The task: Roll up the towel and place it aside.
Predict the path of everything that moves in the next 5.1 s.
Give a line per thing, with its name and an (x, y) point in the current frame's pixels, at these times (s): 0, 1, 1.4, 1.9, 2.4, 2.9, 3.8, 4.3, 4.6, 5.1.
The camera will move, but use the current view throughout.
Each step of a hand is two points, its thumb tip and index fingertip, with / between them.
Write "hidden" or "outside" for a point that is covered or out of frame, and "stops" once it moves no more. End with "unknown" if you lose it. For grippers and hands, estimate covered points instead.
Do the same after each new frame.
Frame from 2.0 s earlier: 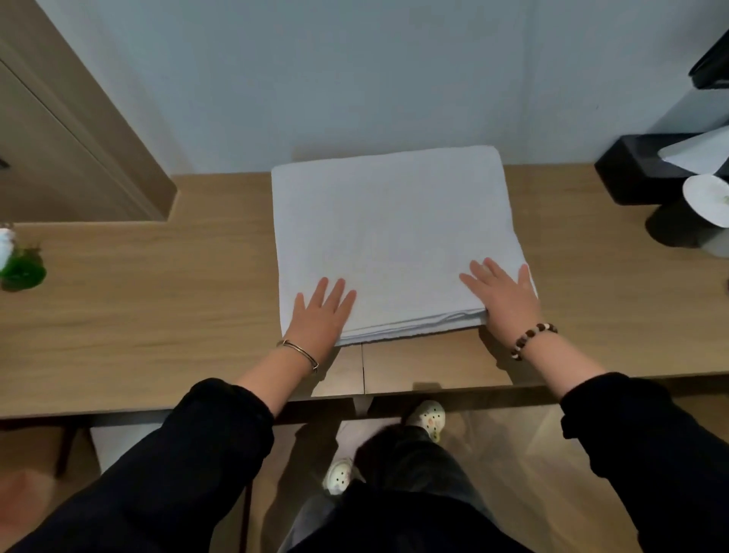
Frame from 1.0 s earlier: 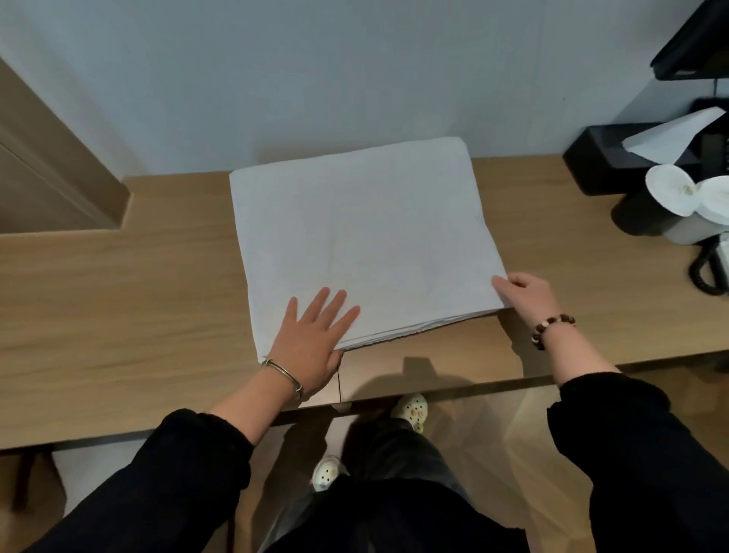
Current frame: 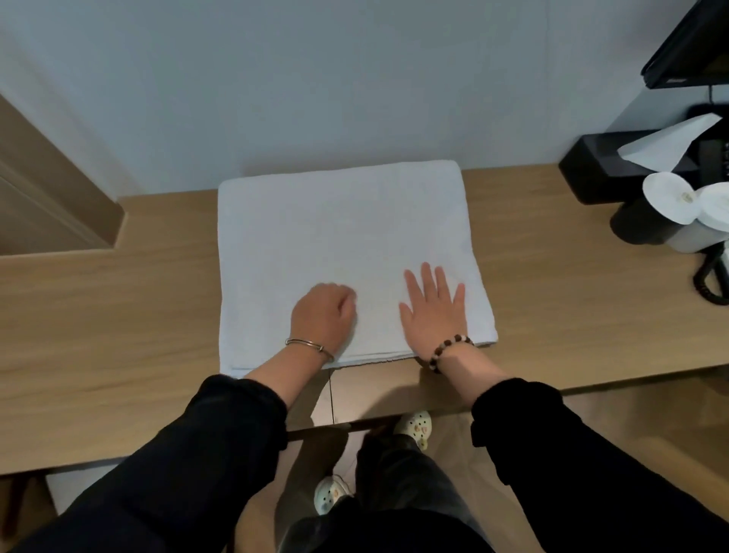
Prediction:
thick white bath towel: (351, 266) (351, 266) (355, 262) (369, 230) (369, 230) (369, 230) (369, 230) (369, 230) (380, 242) (359, 173)
left hand: (349, 295)/(353, 299) (395, 252)/(395, 220) (390, 259)/(392, 227) (390, 259)/(390, 226) (409, 255)/(390, 221) (260, 229)/(226, 206) (279, 193)/(251, 149) (318, 218)/(305, 187) (301, 231)/(301, 202) (269, 152)/(267, 143)
right hand: (404, 298)/(409, 266) (449, 161)/(441, 190) (439, 178)/(443, 183) (438, 174)/(446, 151) (418, 206)/(411, 175) (334, 221)/(330, 186) (340, 221)/(331, 192) (394, 203)/(390, 170) (408, 202)/(399, 192) (408, 137)/(408, 124)

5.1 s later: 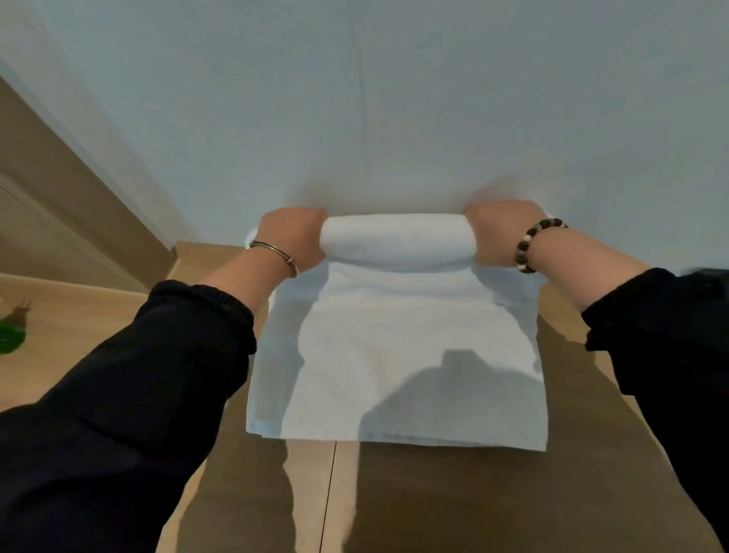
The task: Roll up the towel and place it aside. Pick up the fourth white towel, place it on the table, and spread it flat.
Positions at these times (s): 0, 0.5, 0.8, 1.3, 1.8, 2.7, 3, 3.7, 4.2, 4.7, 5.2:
thick white bath towel: (399, 319) (404, 399) (396, 388) (402, 356) (404, 363) (376, 336) (373, 335) (371, 334) (378, 335) stops
left hand: (317, 238)/(317, 227) (280, 401)/(302, 378) (283, 416)/(305, 384) (293, 399)/(313, 368) (298, 406)/(314, 385) (404, 332)/(403, 288) (402, 329)/(400, 285) (406, 315)/(403, 278) (454, 336)/(451, 290) (451, 348)/(452, 301) (369, 344)/(375, 303)
right hand: (472, 245)/(474, 233) (498, 413)/(486, 391) (485, 408)/(474, 390) (492, 390)/(481, 369) (493, 393)/(480, 380) (445, 382)/(453, 359) (509, 303)/(505, 341) (490, 366)/(489, 368) (517, 291)/(505, 323) (516, 290)/(526, 291) (482, 324)/(497, 293)

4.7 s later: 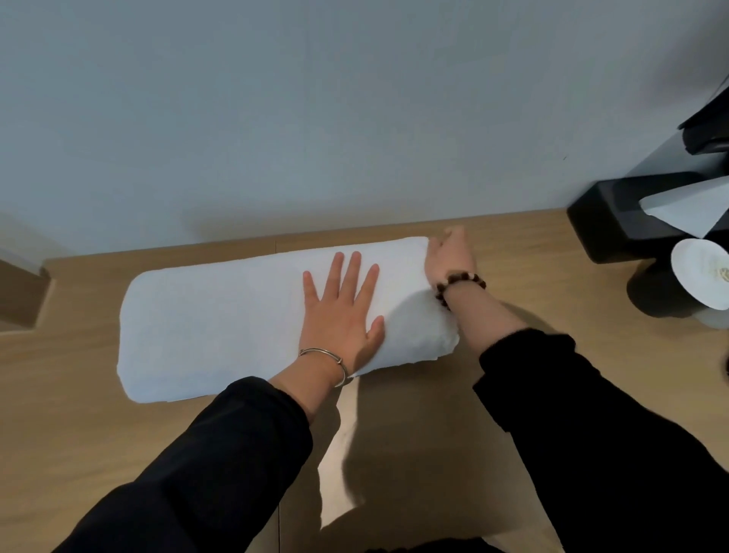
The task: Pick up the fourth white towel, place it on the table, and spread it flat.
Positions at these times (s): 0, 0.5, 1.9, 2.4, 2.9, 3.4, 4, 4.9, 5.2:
thick white bath towel: (290, 319) (290, 319) (290, 319) (290, 319) (287, 316) (265, 358) outside hidden hidden
left hand: (377, 311)/(371, 263) (290, 328)/(289, 282) (145, 302)/(128, 258) (238, 301)/(227, 263) (235, 322)/(245, 292) (221, 372)/(214, 336) outside unknown
right hand: (434, 237)/(445, 235) (406, 279)/(416, 244) (282, 297)/(276, 258) (389, 258)/(401, 225) (350, 277)/(352, 251) (321, 320)/(322, 289) outside unknown

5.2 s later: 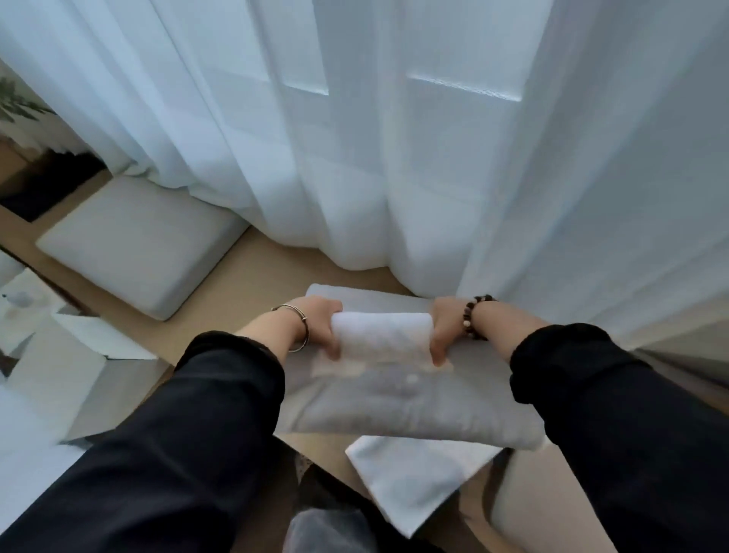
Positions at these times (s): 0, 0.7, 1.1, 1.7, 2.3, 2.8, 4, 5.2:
thick white bath towel: (399, 382) (359, 315) (368, 314) (362, 314) (344, 309) (349, 309) (374, 318) (374, 318)
thin folded white towel: (416, 473) (416, 473) (416, 473) (416, 473) (416, 473) (416, 473) (416, 473) (451, 467)
left hand: (338, 359)/(335, 328) (338, 307)/(339, 295) (342, 304)/(345, 295) (320, 288)/(301, 280) (313, 303)/(308, 306) (315, 305)/(305, 279) (370, 321)/(375, 295) (398, 448)/(390, 427)
right hand: (432, 368)/(444, 351) (388, 314)/(392, 309) (399, 312)/(398, 310) (371, 295)/(365, 290) (316, 292)/(331, 296) (330, 281)/(341, 283) (406, 333)/(423, 311) (424, 416)/(408, 403)

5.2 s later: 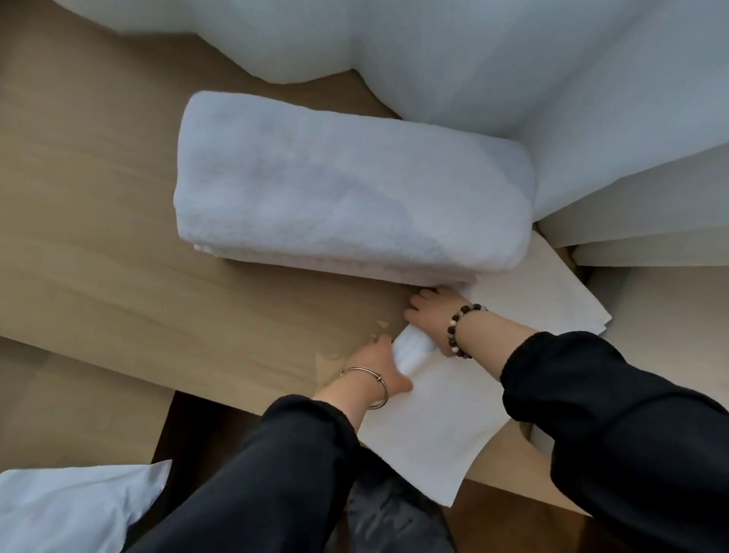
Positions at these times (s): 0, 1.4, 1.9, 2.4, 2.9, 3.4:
thin folded white towel: (473, 382) (397, 203) (390, 195) (368, 187) (360, 169) (335, 179)
left hand: (408, 383)/(388, 348) (257, 125)/(251, 109) (247, 119)/(241, 147) (217, 110)/(221, 128) (195, 113)/(182, 102) (216, 164)/(188, 155)
right hand: (443, 335)/(414, 314) (469, 152)/(482, 143) (451, 134)/(458, 138) (436, 119)/(437, 131) (279, 80)/(297, 99) (164, 57)/(214, 89)

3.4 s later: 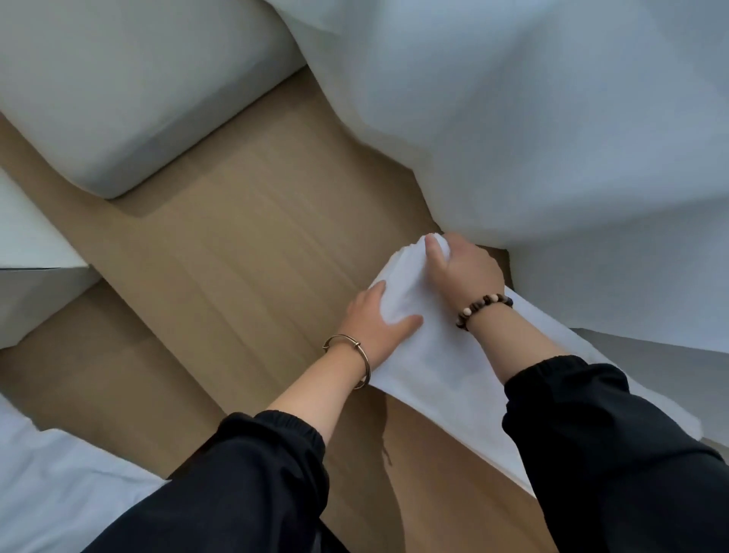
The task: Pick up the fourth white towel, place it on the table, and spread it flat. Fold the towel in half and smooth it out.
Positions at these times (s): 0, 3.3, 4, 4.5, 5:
left hand: (418, 314)/(385, 280) (367, 326)/(362, 325) (364, 329)/(361, 328) (367, 273)/(376, 272) (413, 280)/(400, 266)

